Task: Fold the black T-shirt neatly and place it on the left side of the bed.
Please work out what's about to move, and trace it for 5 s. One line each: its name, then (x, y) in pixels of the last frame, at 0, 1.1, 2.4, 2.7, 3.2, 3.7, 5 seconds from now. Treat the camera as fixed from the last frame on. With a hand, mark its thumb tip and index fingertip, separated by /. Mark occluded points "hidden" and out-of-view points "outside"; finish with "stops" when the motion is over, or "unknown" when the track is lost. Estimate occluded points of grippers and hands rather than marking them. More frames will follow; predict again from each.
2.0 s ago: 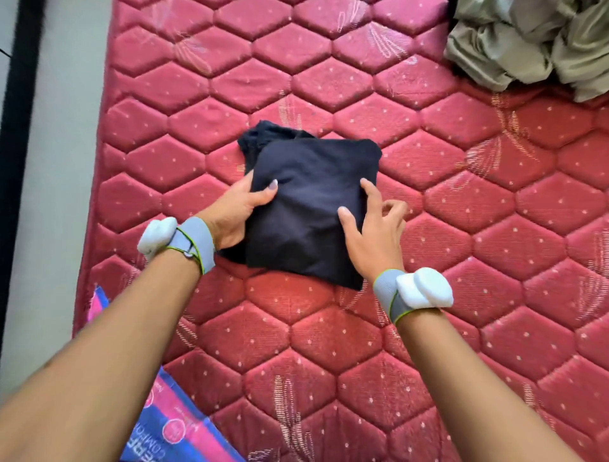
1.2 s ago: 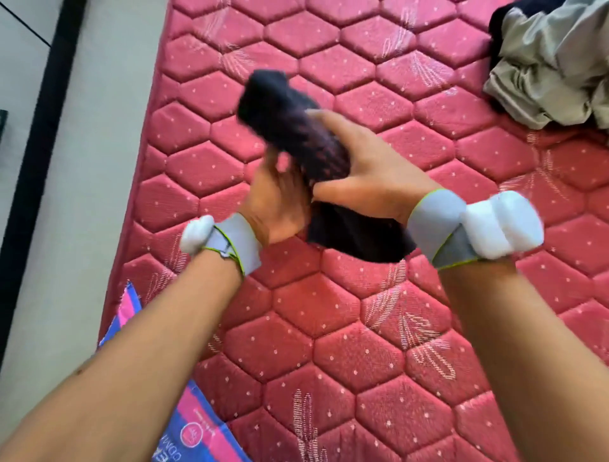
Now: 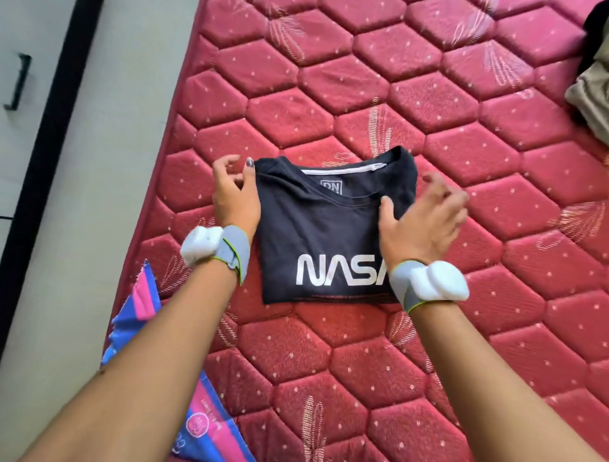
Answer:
left hand: (249, 160)/(240, 160) (272, 179)/(261, 186) (276, 229)/(255, 218) (276, 260)/(269, 270) (265, 278)/(260, 266) (252, 284)/(252, 271) (309, 262)/(297, 228)
right hand: (386, 197)/(423, 181) (256, 163)/(294, 168) (327, 218)/(338, 197) (301, 208)/(318, 198) (314, 233)/(319, 229) (318, 269)/(328, 267) (310, 287)/(306, 245)

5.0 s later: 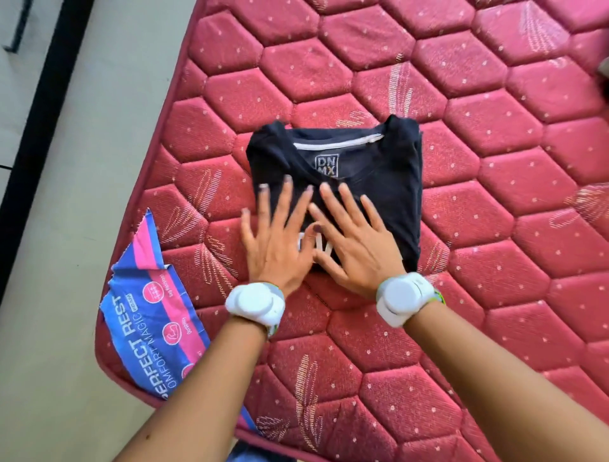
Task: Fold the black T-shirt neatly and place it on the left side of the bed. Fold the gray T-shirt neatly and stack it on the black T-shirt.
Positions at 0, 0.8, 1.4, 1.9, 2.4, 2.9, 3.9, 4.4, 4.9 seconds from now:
black NASA T-shirt: (338, 200) (330, 179) (257, 43) stops
gray T-shirt: outside outside outside outside outside outside (588, 195) (495, 306) (495, 303)
left hand: (316, 220)/(306, 186) (288, 164)/(280, 143) (190, 38)/(162, 7) (227, 97)/(211, 63) (424, 157)/(425, 124) outside (547, 234)/(496, 202) (474, 249)/(442, 228) (408, 194)/(380, 192)
right hand: (314, 247)/(313, 204) (371, 145)/(377, 128) (316, 26)/outside (278, 100)/(287, 60) (463, 160)/(481, 132) outside outside (589, 321)/(593, 310) outside

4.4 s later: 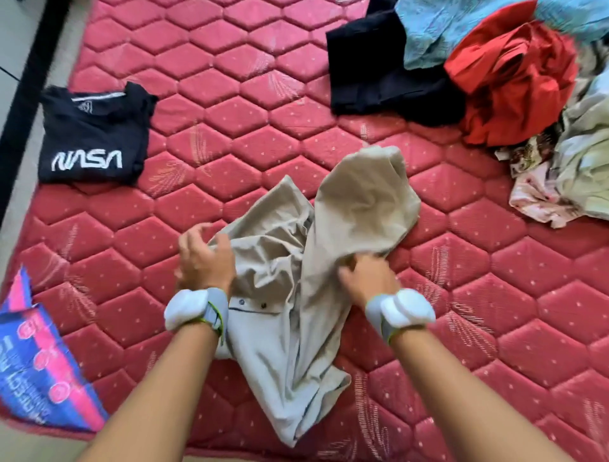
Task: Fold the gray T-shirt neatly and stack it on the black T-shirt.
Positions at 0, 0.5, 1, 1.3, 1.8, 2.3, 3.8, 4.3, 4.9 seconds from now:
gray T-shirt: (300, 276) (297, 272) (323, 298) (325, 301) (364, 156) (370, 143) (346, 262) (345, 244) (343, 218)
left hand: (220, 231)/(209, 223) (164, 205)/(160, 210) (300, 265)/(304, 220) (312, 260)/(289, 257) (198, 0)/outside (93, 312)/(95, 281) (232, 130)/(229, 116) unknown
right hand: (341, 265)/(356, 259) (437, 253)/(440, 243) (349, 259)/(343, 224) (344, 245)/(362, 250) outside outside (478, 180)/(475, 176) unknown

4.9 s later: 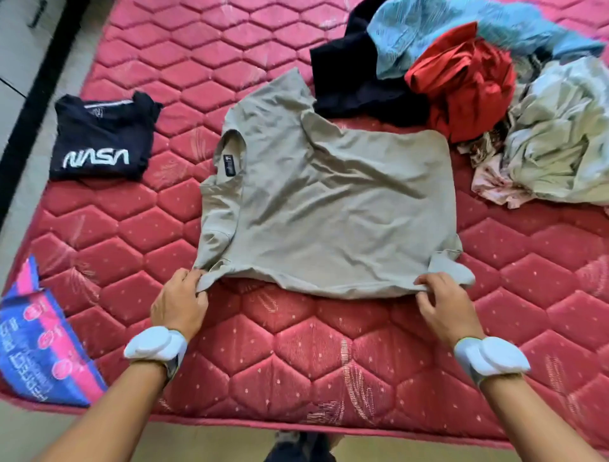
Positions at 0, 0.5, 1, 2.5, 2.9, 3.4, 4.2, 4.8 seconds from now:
gray T-shirt: (328, 205) (321, 251) (319, 249) (328, 246) (334, 248) (324, 238) (310, 239) (314, 241)
left hand: (199, 294)/(200, 284) (226, 307)/(203, 310) (323, 228)/(311, 206) (363, 220)/(359, 196) (301, 201)/(292, 176) (206, 184)/(194, 175) (220, 118)/(209, 112) (244, 128)/(226, 129)
right hand: (420, 291)/(417, 287) (426, 301)/(432, 310) (417, 225)/(424, 224) (434, 221)/(462, 209) (338, 212)/(347, 189) (308, 154)/(315, 135) (281, 108)/(280, 93) (282, 160)/(298, 151)

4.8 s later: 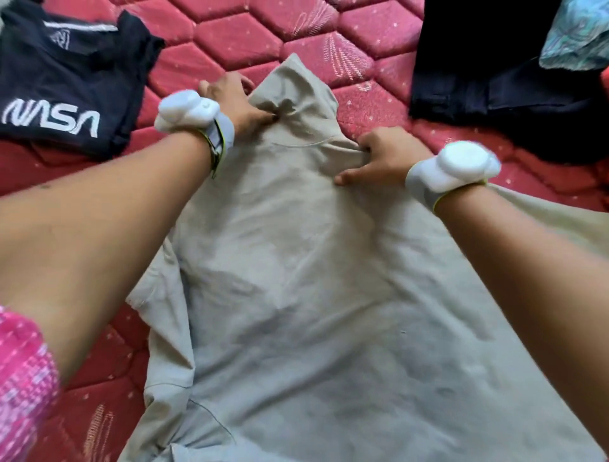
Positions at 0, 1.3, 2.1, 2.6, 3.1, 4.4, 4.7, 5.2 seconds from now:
gray T-shirt: (357, 319) (364, 365) (346, 348) (340, 339) (349, 345) (360, 357) (358, 356) (350, 363)
left hand: (284, 110)/(256, 104) (208, 253)/(187, 201) (397, 327)/(397, 310) (490, 350)/(497, 325) (482, 348)/(463, 325) (215, 289)/(209, 233) (169, 302)/(177, 295) (145, 295)/(166, 278)
right hand: (335, 179)/(364, 167) (360, 308)/(351, 273) (590, 389)/(601, 367) (601, 316)/outside outside (235, 287)/(259, 235) (254, 308)/(251, 296) (231, 316)/(234, 287)

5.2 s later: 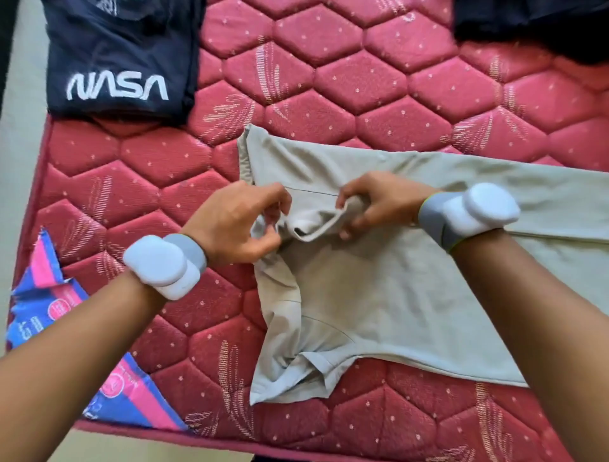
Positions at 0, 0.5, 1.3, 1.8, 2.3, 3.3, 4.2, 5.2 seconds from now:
gray T-shirt: (438, 265) (437, 264) (432, 262) (431, 261) (434, 262) (430, 264) (431, 278) (417, 234)
left hand: (270, 221)/(281, 206) (258, 150)/(263, 142) (274, 161)/(257, 197) (274, 165)/(259, 157) (290, 148)/(291, 134) (282, 174)/(278, 167) (188, 292)/(170, 271) (247, 195)/(253, 198)
right hand: (338, 234)/(332, 213) (300, 260)/(291, 236) (334, 123)/(336, 130) (361, 149)/(374, 131) (366, 162)/(358, 145) (384, 177)/(369, 169) (273, 364)/(253, 323) (351, 185)/(356, 190)

